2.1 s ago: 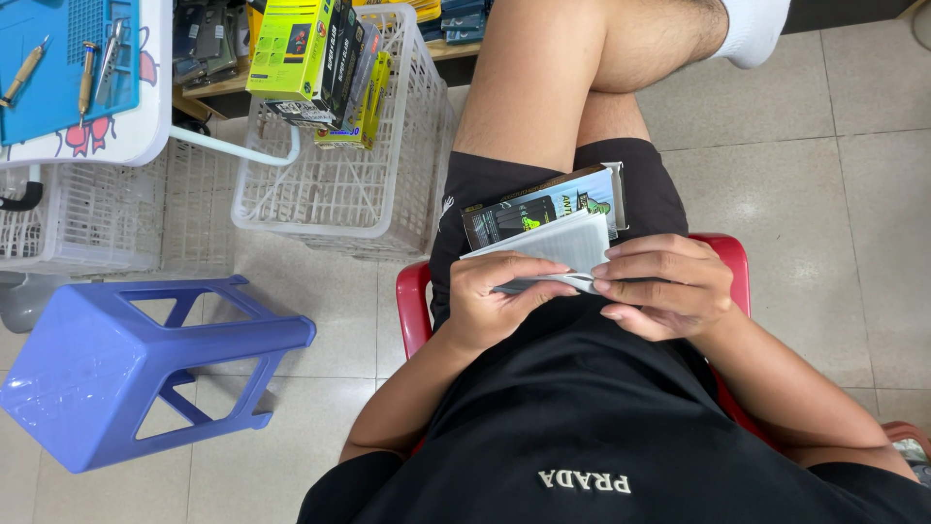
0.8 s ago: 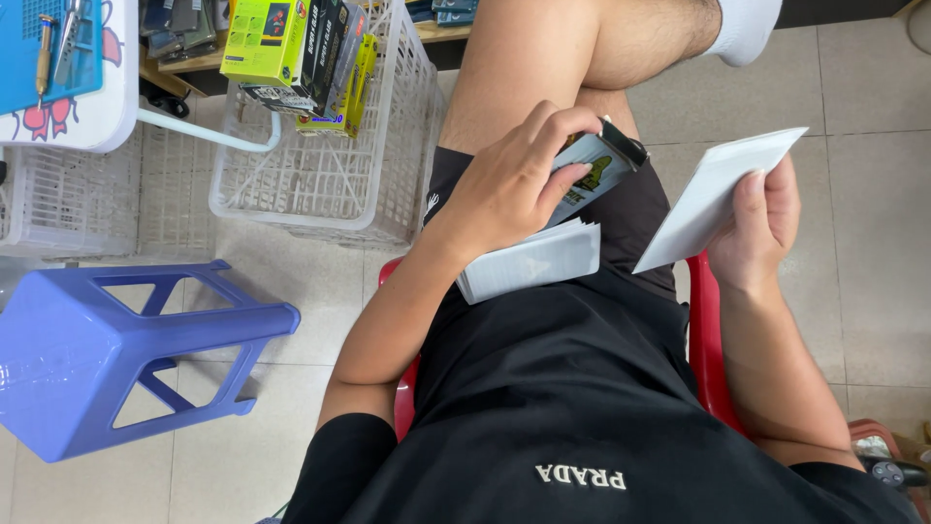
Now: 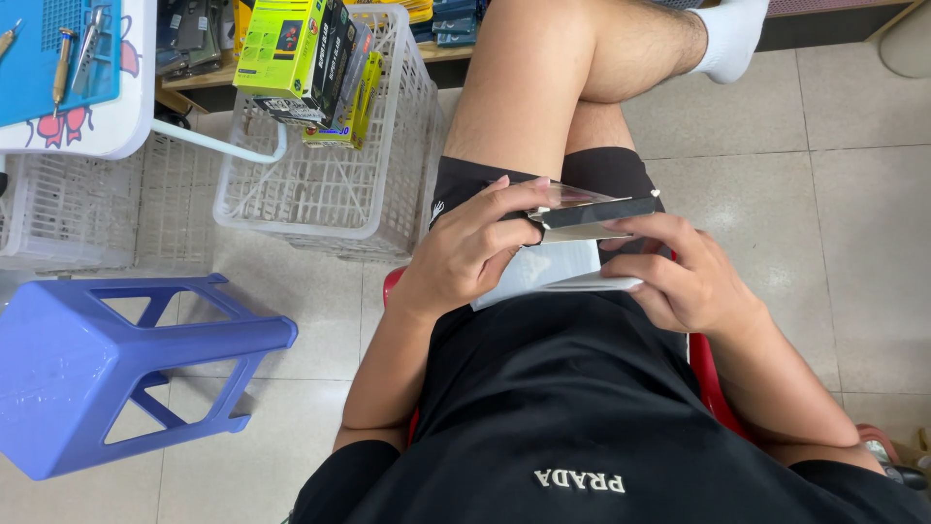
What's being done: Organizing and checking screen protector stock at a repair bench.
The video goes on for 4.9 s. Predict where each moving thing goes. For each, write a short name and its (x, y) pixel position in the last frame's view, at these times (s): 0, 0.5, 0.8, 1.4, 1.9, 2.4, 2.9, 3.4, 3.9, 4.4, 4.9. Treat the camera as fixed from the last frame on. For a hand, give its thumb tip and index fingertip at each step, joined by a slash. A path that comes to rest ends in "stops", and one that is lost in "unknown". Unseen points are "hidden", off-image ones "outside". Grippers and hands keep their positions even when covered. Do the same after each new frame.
screen protector box: (582, 215) (577, 218) (578, 217) (586, 219) (575, 208) (555, 200) (537, 166) (517, 185) (516, 225) stops
white protector sleeve: (589, 282) (604, 280) (639, 277) (707, 276) (627, 230) hidden hidden hidden hidden hidden hidden
white protector sleeve: (541, 266) (541, 266) (541, 266) (541, 266) (541, 266) (541, 266) (523, 249) (547, 245) (558, 294) (619, 363) (611, 356)
left hand: (529, 231)/(533, 226) (532, 231)/(532, 226) (520, 225)/(538, 217) (533, 226)/(542, 206) (546, 217)/(566, 202) (580, 182)/(593, 123) (524, 219)/(530, 147) (528, 211)/(528, 159) (603, 334)/(657, 201) (603, 359)/(649, 280) (610, 336)/(641, 253)
right hand: (623, 273)/(614, 269) (626, 268)/(612, 266) (657, 264)/(657, 260) (736, 281)/(788, 268) (637, 222)/(664, 216) (631, 191)/(648, 171) (568, 243)/(612, 182) (611, 230)/(624, 184) (635, 256)/(667, 218) (638, 327)/(671, 259) (648, 298)/(660, 251)

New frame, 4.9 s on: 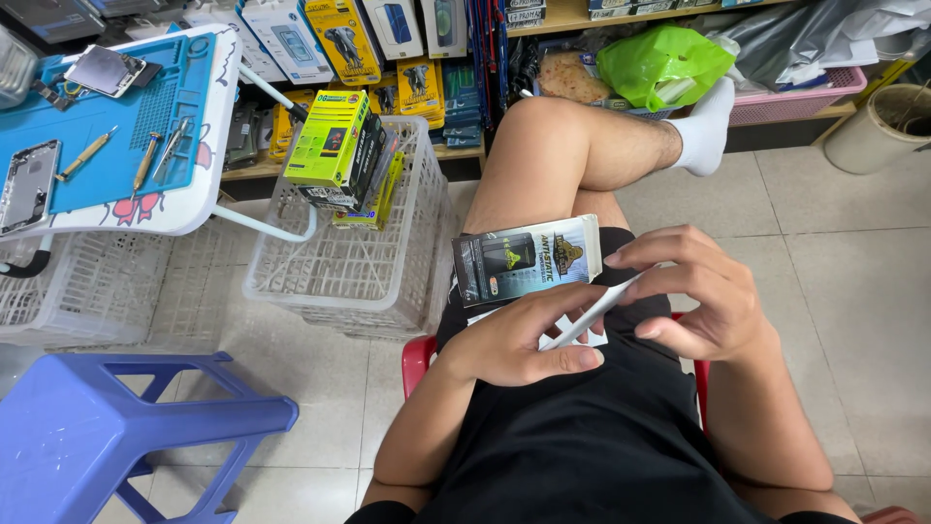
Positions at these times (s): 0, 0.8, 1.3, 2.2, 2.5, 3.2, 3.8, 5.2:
white protector sleeve: (589, 314) (602, 293) (599, 301) (570, 249) (530, 223) (499, 223) (546, 232) (590, 283)
black glass screen protector: hidden hidden hidden (599, 303) (572, 265) (549, 257) (583, 274) (788, 264)
left hand: (600, 365)/(621, 297) (598, 353)/(612, 290) (604, 355)/(624, 293) (555, 301)/(631, 277) (530, 258)/(604, 251) (504, 254)/(551, 245) (543, 262)/(601, 277) (584, 291)/(589, 278)
right hand: (628, 326)/(633, 288) (634, 284)/(633, 265) (652, 290)/(644, 279) (651, 231)/(645, 230) (633, 312)/(630, 250) (569, 383)/(521, 320) (620, 312)/(562, 260) (893, 231)/(863, 217)

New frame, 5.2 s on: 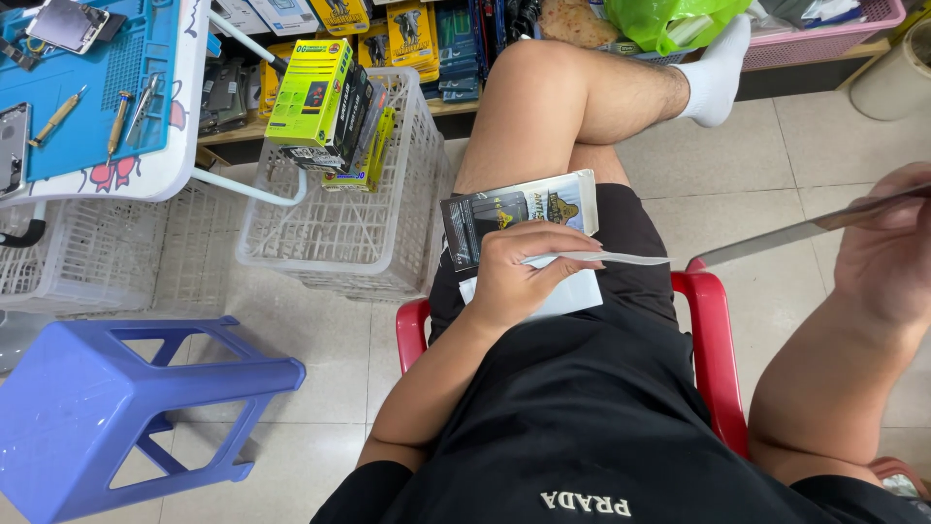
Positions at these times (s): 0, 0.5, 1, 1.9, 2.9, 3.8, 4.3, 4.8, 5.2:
screen protector box: (521, 213) (521, 213) (521, 213) (521, 213) (521, 213) (520, 223) (513, 219) (526, 229) (551, 237)
white protector sleeve: (594, 258) (593, 255) (596, 252) (598, 254) (585, 257) (671, 179) (664, 188) (668, 264) hidden
black glass screen protector: (807, 230) (775, 206) (773, 201) (683, 210) hidden hidden hidden hidden hidden
left hand: (588, 262)/(593, 248) (589, 259)/(584, 246) (588, 258)/(583, 241) (589, 253)/(587, 237) (589, 249)/(588, 234) (540, 255)/(570, 186) (548, 242)/(564, 160) (572, 253)/(529, 201) (571, 279)/(543, 200)
right hand: (928, 193)/(896, 177) (870, 199)/(890, 187) (875, 190)/(908, 173) (730, 203)/(761, 180) (618, 284)/(609, 244) (707, 186)/(719, 173) (690, 205)/(724, 179) (692, 275)/(706, 259) (631, 317)/(650, 232)

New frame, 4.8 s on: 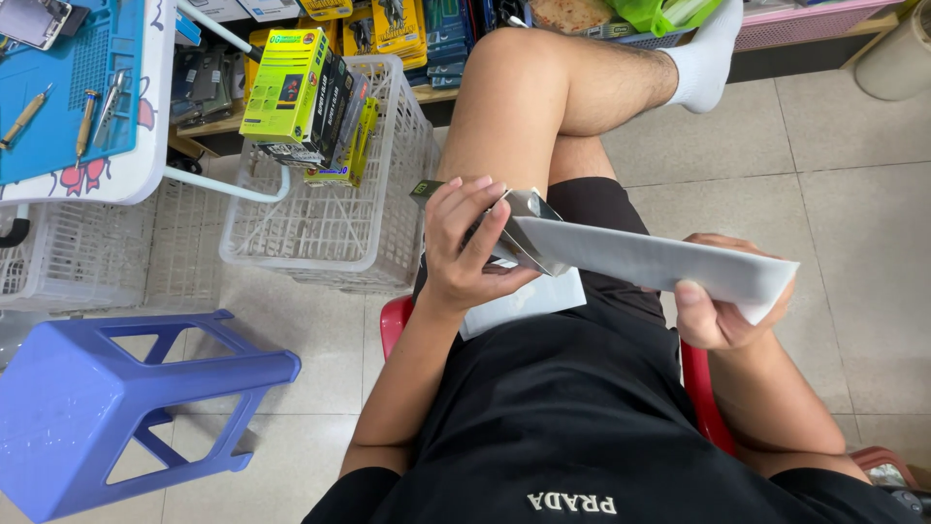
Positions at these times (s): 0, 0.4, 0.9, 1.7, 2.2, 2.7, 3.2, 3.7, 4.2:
screen protector box: (502, 230) (526, 240) (483, 202) (483, 247) stops
white protector sleeve: (527, 300) (527, 300) (501, 290) (571, 297) (546, 345) (555, 346) (548, 340) (560, 317) (585, 301)
black glass screen protector: hidden hidden hidden hidden hidden hidden hidden (610, 257) (750, 224)
left hand: (555, 250)/(506, 200) (555, 278)/(520, 199) (539, 248)/(542, 141) (544, 255)/(598, 182) (581, 328)/(631, 272) (580, 332)/(629, 286) (586, 331)/(629, 284) (587, 324)/(630, 271) (591, 322)/(626, 274)
right hand: (679, 273)/(693, 257) (615, 318)/(635, 230) (537, 287)/(544, 243) (648, 241)/(650, 225) (629, 293)/(633, 265) (623, 285)/(624, 251) (615, 291)/(622, 251) (628, 248)/(622, 243) (820, 196)/(817, 187)

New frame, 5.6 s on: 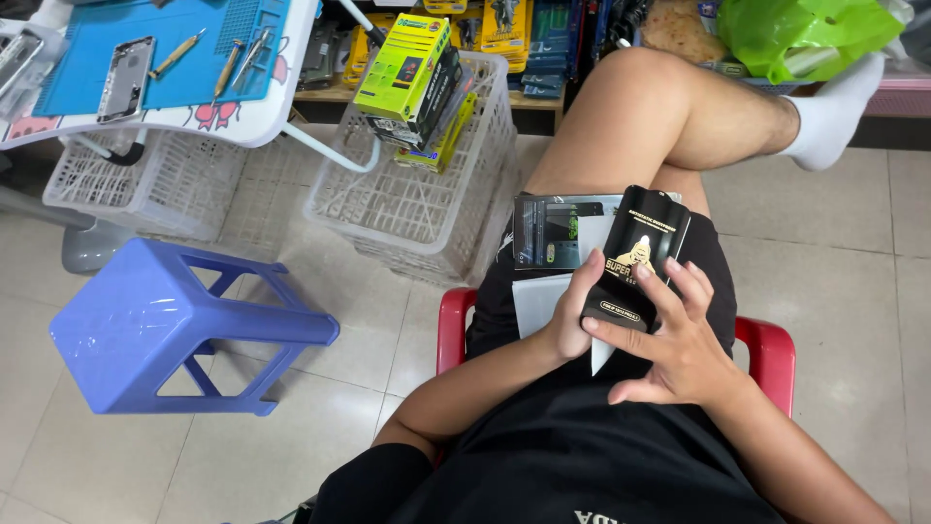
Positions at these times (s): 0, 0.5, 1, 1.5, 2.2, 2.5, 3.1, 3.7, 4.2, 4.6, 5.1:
white protector sleeve: (594, 255) (612, 268) (644, 285) (640, 293) (645, 299) (646, 297) (651, 298) (653, 305) (658, 328) (646, 334) (647, 319)
black glass screen protector: (636, 262) (652, 290) (676, 312) (790, 308) (846, 338) (781, 308) (730, 285) (700, 272) (711, 290) (668, 306) hidden
left hand: (593, 248)/(656, 257) (611, 265)/(665, 291) (650, 304)/(674, 358) (648, 296)/(655, 284) (648, 306)/(655, 294) (652, 306)/(655, 284) (655, 306)/(652, 286) (660, 315)/(654, 293) (653, 351)/(702, 354) (657, 353)/(661, 365) (659, 349)/(665, 354)
right hand: (607, 402)/(594, 328) (657, 377)/(627, 301) (719, 281)/(717, 249) (834, 302)/(859, 291) (894, 341)/outside (845, 316)/(904, 312) (767, 295)/(818, 289) (702, 290)/(746, 257) (724, 313)/(757, 272) (685, 331)/(692, 294) (676, 329)/(686, 292)

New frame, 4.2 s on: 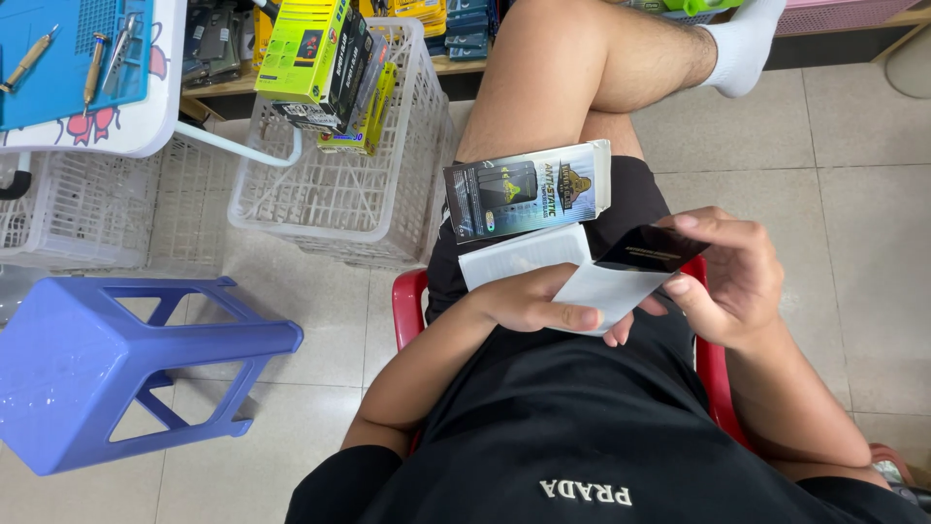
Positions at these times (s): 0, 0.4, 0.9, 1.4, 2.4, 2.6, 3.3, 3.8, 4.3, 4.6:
screen protector box: (527, 191) (527, 191) (527, 191) (526, 190) (535, 216) (530, 218) (527, 179) (528, 186) (528, 206) (528, 206)
white protector sleeve: (604, 295) (595, 302) (590, 290) (644, 253) (709, 280) (697, 274) hidden hidden hidden hidden
black glass screen protector: (652, 247) (610, 272) hidden hidden hidden hidden hidden hidden hidden hidden
white protector sleeve: (521, 258) (521, 258) (521, 258) (521, 258) (521, 258) (521, 258) (521, 273) (565, 253) (583, 285) (587, 288)
left hand: (599, 323)/(652, 313) (606, 321)/(614, 330) (605, 319)/(615, 321) (604, 232)/(622, 173) (563, 245)/(551, 187) (573, 250)/(573, 205) (549, 222)/(580, 123) (574, 199)/(582, 140) (589, 322)/(646, 234) (584, 318)/(648, 264)
right hand: (667, 269)/(693, 223) (629, 295)/(632, 255) (617, 297)/(623, 257) (691, 226)/(693, 191) (730, 286)/(771, 287) (722, 290)/(766, 269) (556, 264)/(572, 221) (612, 237)/(608, 219) (625, 256)/(649, 229) (647, 286)/(648, 255)

